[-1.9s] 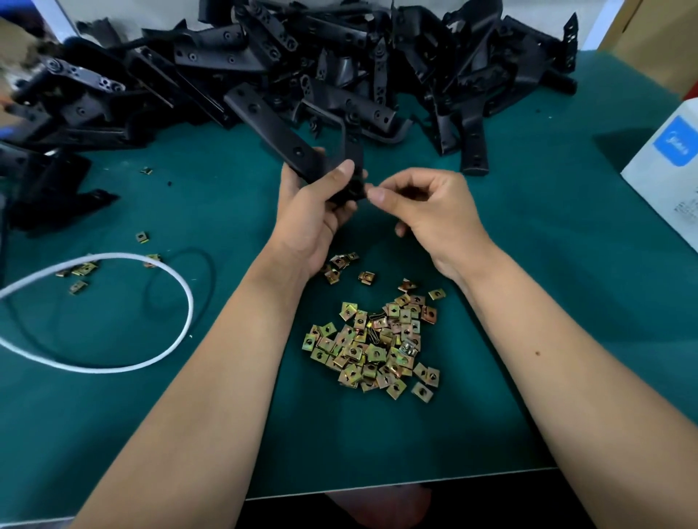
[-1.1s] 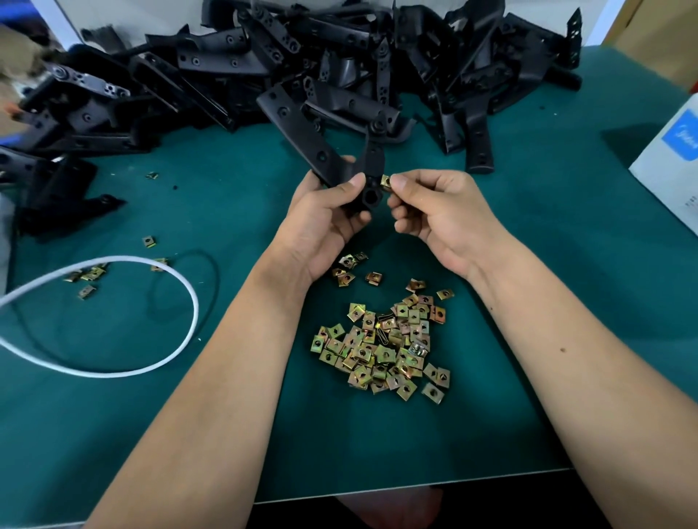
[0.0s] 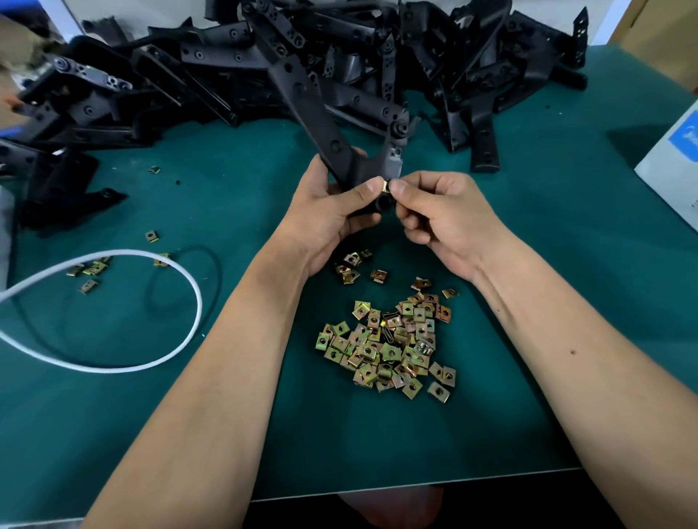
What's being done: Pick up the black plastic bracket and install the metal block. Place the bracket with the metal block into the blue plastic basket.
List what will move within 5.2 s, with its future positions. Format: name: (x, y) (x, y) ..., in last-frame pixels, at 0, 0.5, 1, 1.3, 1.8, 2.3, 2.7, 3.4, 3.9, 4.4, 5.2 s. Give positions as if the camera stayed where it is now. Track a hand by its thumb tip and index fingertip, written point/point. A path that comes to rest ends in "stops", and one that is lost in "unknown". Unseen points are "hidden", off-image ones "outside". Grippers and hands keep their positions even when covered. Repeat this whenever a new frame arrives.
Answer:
black plastic bracket: (347, 164) (293, 159) (325, 167) (332, 169) (339, 171) (348, 176) (341, 172) (374, 171) (552, 129) outside hidden
brass metal clip: (385, 187) (339, 170) (360, 189) (365, 193) (371, 202) (378, 210) (367, 199) (361, 209) (511, 149) hidden hidden
brass metal clip: (352, 259) (353, 258) (393, 166) (398, 163) (394, 172) (392, 174) (384, 166) (396, 183) (579, 135) hidden hidden
left hand: (379, 183)/(363, 161) (331, 159)/(311, 155) (359, 159)/(347, 164) (366, 165)/(354, 168) (373, 174)/(362, 177) (384, 181)/(370, 184) (366, 164)/(367, 178) (375, 173)/(407, 164) (514, 157)/(522, 136) outside outside
right hand: (390, 190)/(392, 201) (365, 262)/(358, 251) (395, 175)/(392, 170) (403, 168)/(396, 171) (395, 173)/(394, 186) (392, 173)/(401, 196) (403, 161)/(387, 177) (390, 194)/(381, 175) (551, 149)/(556, 133) outside outside

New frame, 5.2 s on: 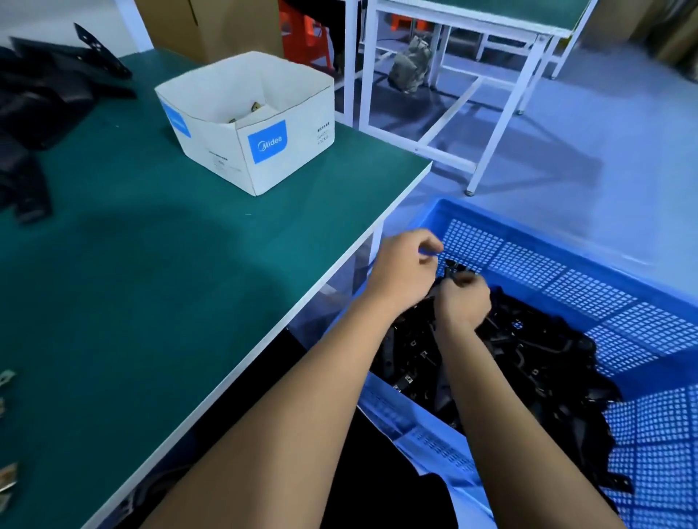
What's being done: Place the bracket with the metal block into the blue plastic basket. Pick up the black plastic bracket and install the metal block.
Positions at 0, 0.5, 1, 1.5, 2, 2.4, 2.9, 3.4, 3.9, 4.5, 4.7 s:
left hand: (424, 260)/(437, 255) (119, 196)/(129, 178) outside outside outside outside outside outside outside outside outside
right hand: (451, 285)/(452, 279) (150, 187)/(138, 177) outside outside outside outside outside outside outside outside outside

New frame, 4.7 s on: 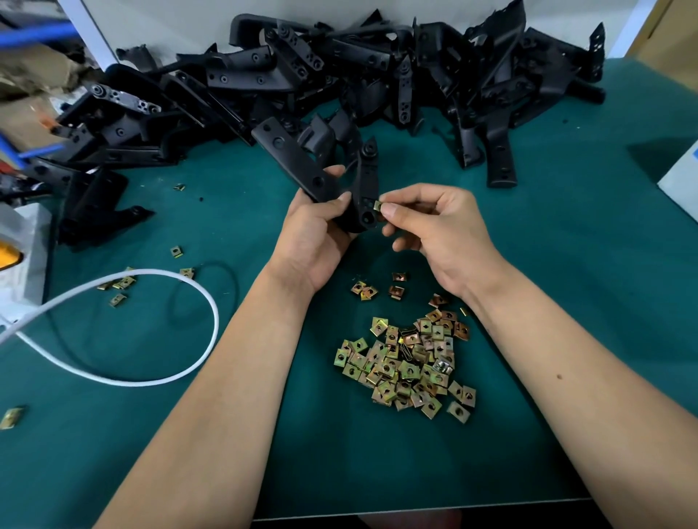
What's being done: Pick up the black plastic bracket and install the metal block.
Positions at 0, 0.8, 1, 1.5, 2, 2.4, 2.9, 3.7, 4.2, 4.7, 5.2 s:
black plastic bracket: (328, 191) (336, 192) (337, 191) (330, 188) (337, 192) (341, 191) (335, 193) (304, 188) (311, 190) (324, 192) (332, 196)
brass metal clip: (377, 205) (380, 203) (381, 202) (383, 200) (387, 207) (385, 204) (378, 201) (341, 204) (348, 210) (359, 217) (365, 225)
brass metal clip: (358, 287) (358, 287) (358, 287) (358, 287) (358, 287) (358, 287) (358, 287) hidden hidden hidden (388, 193)
left hand: (349, 202)/(348, 170) (361, 203)/(357, 169) (362, 202)/(357, 168) (354, 200)/(347, 165) (359, 204)/(355, 173) (363, 199)/(354, 171) (374, 202)/(347, 174) (343, 185)/(320, 173) (349, 191)/(330, 177) (352, 190)/(341, 181) (365, 197)/(351, 187)
right hand: (383, 211)/(381, 204) (388, 209)/(400, 189) (391, 208)/(410, 191) (389, 205)/(392, 194) (390, 210)/(402, 200) (388, 203)/(398, 195) (385, 202)/(382, 214) (360, 264)/(364, 261) (393, 215)/(377, 210) (398, 202)/(389, 188) (393, 201)/(393, 190)

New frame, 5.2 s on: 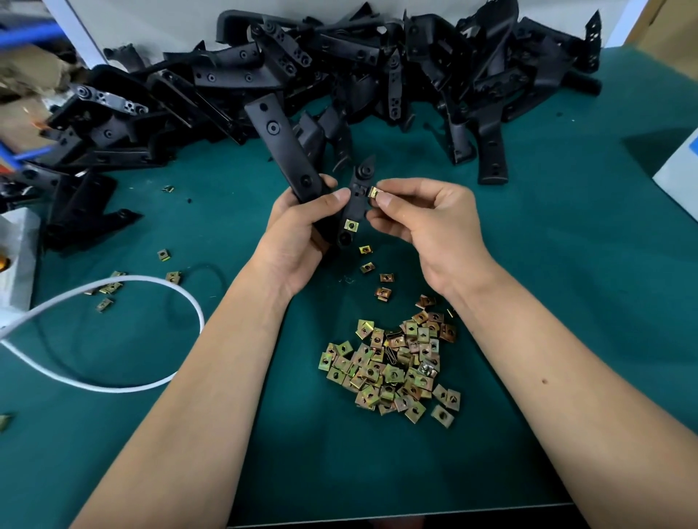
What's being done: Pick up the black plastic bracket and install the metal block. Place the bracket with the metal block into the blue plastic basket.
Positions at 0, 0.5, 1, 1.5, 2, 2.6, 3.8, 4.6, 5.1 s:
black plastic bracket: (317, 196) (315, 194) (323, 196) (322, 196) (328, 198) (588, 160) hidden hidden hidden
left hand: (349, 197)/(336, 187) (348, 196)/(335, 187) (356, 197)/(344, 190) (354, 199)/(342, 192) (362, 206)/(346, 191) (615, 192)/(613, 142) outside (301, 197)/(302, 176) (310, 186)/(312, 181)
right hand: (379, 201)/(379, 189) (384, 196)/(378, 191) (385, 189)/(378, 200) (372, 204)/(371, 203) (374, 210)/(370, 212) (628, 166)/(613, 191) outside (349, 212)/(359, 159) (403, 163)/(385, 156)

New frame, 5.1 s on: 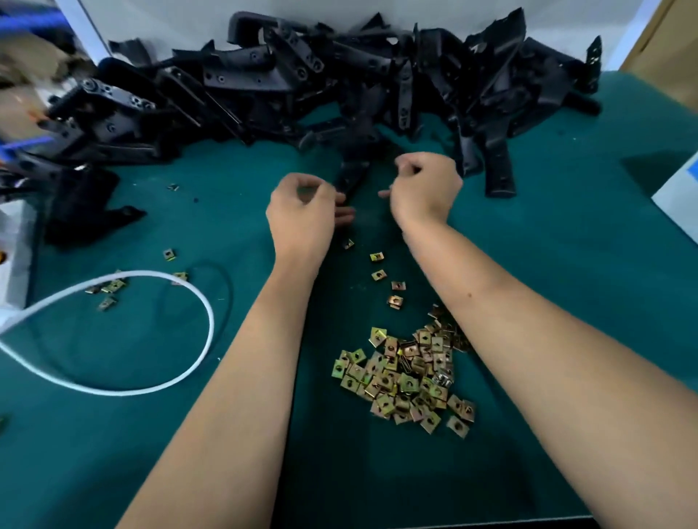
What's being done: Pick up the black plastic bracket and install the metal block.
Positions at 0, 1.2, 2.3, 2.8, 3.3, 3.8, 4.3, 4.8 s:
black plastic bracket: (349, 147) (309, 167) (370, 219) (368, 218) (365, 220) (367, 220) (329, 193) (377, 236)
brass metal clip: (349, 244) hidden (395, 210) (393, 214) (387, 216) (387, 217) (349, 187) (395, 229)
brass metal clip: (376, 256) (376, 256) (376, 256) (376, 256) (376, 256) (376, 256) (384, 257) (399, 229)
left hand: (322, 191)/(325, 187) (303, 187)/(273, 154) (395, 227)/(352, 151) (392, 228)/(333, 145) (392, 226)/(332, 144) (395, 226)/(329, 144) (354, 194)/(286, 161) (391, 220)/(366, 216)
right hand: (413, 173)/(395, 165) (377, 230)/(375, 237) (398, 210)/(393, 200) (404, 204)/(394, 198) (401, 212)/(387, 201) (404, 199)/(390, 221) (382, 249)/(381, 244) (403, 209)/(398, 204)

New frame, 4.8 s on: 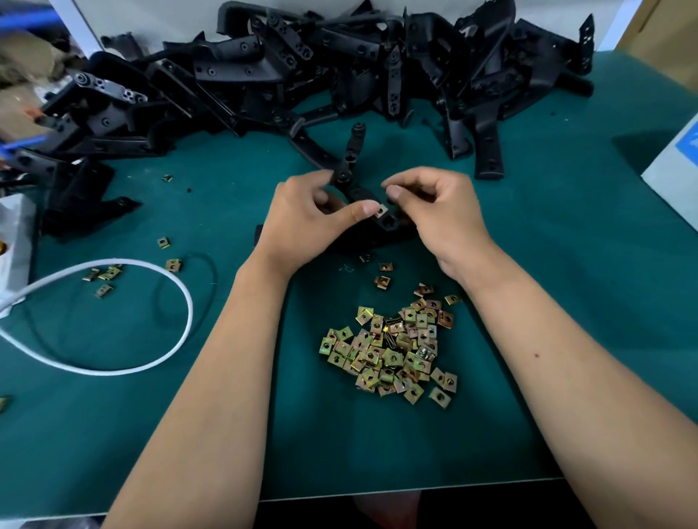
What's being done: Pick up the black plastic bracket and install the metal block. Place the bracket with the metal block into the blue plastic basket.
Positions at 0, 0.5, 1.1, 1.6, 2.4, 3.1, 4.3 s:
black plastic bracket: (362, 216) (367, 217) (369, 220) (380, 226) (374, 222) (408, 213) hidden
brass metal clip: (381, 210) (387, 212) (390, 215) (402, 221) (419, 209) (434, 198) hidden
brass metal clip: (384, 209) (398, 180) (380, 187) (385, 192) (375, 188) (414, 175) hidden
left hand: (376, 201)/(354, 199) (360, 192)/(332, 218) (361, 196)/(351, 221) (382, 206)/(367, 217) (393, 201)/(372, 203) (423, 191)/(382, 204) outside
right hand: (390, 191)/(384, 186) (395, 195)/(398, 174) (388, 192)/(377, 175) (389, 187)/(389, 164) (395, 174)/(380, 183) (426, 157)/(407, 169) outside

